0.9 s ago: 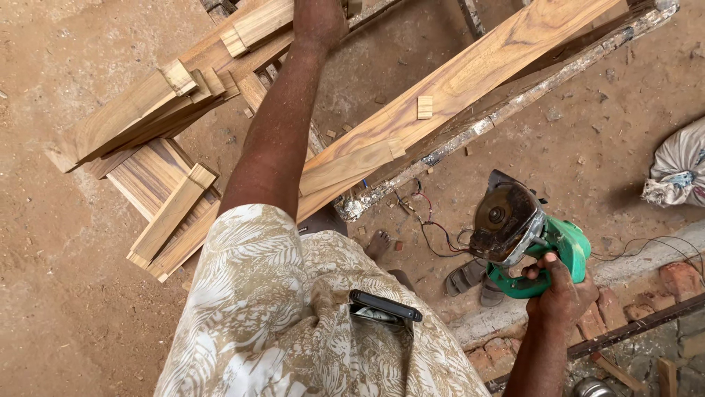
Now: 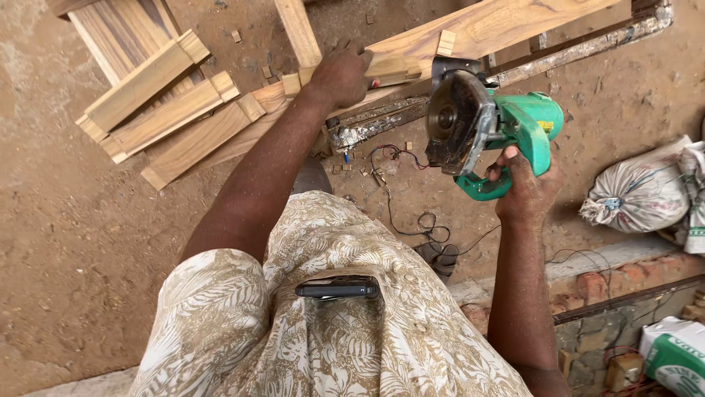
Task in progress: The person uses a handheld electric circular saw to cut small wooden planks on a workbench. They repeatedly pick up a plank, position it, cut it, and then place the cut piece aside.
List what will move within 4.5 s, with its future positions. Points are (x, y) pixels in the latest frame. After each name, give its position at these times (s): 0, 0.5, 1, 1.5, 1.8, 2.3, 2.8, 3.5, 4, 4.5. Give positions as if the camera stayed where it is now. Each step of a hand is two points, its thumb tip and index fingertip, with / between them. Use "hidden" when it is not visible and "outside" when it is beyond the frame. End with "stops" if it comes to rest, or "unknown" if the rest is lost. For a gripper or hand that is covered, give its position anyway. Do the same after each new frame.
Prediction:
green electric circular saw: (490, 127) (499, 133) (475, 93) (456, 92) (458, 90) (458, 90) (455, 88) (457, 84) (456, 81) (453, 72)
short pale wooden plank: (361, 74) (349, 72) (348, 66) (343, 66) (345, 67) (345, 68) (343, 70) (343, 72) (344, 75) hidden
left hand: (376, 82)/(367, 54) (371, 78)/(366, 45) (364, 82)/(365, 45) (367, 82)/(369, 46) (368, 81)/(363, 61) (368, 80)/(363, 63) stops
right hand: (512, 147)/(515, 145) (525, 160)/(524, 158) (489, 118)/(494, 115) (463, 114)/(469, 110) (463, 111)/(473, 107) (462, 110)/(475, 104) (461, 106)/(473, 99) (462, 100)/(472, 93) (462, 96)/(475, 85) (464, 84)/(474, 68)

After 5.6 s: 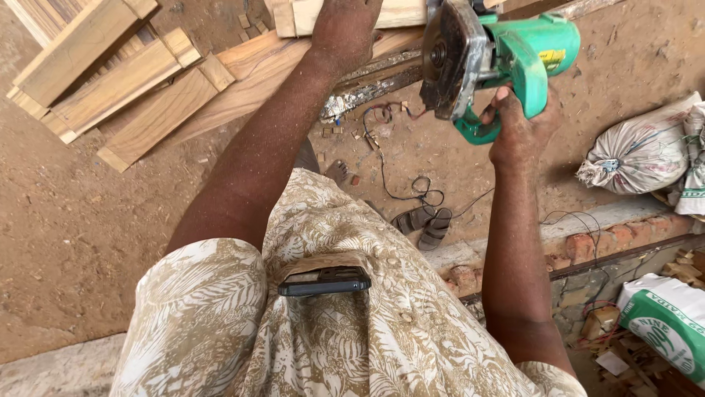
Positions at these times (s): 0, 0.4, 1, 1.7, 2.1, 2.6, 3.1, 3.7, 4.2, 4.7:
green electric circular saw: (496, 62) (496, 54) (491, 51) (493, 48) (495, 43) (495, 35) (529, 65) (463, 215) (444, 251) (438, 200)
short pale wooden plank: (358, 13) (359, 16) (355, 20) (356, 22) (356, 21) (356, 23) (357, 21) outside outside hidden
left hand: (378, 32)/outside (369, 32)/(370, 18) (374, 32)/(368, 23) (375, 31)/(369, 22) (369, 35)/(369, 24) (376, 38)/(375, 17) (358, 34)/outside (380, 1)/outside outside outside
right hand: (503, 87)/(510, 84) (496, 81)/(508, 76) (493, 73)/(507, 67) (496, 68)/(508, 60) (499, 60)/(517, 46) (502, 52)/(510, 41) (568, 85)/(562, 79) (489, 218)/(486, 217) (466, 268)/(461, 265) (462, 206)/(454, 206)

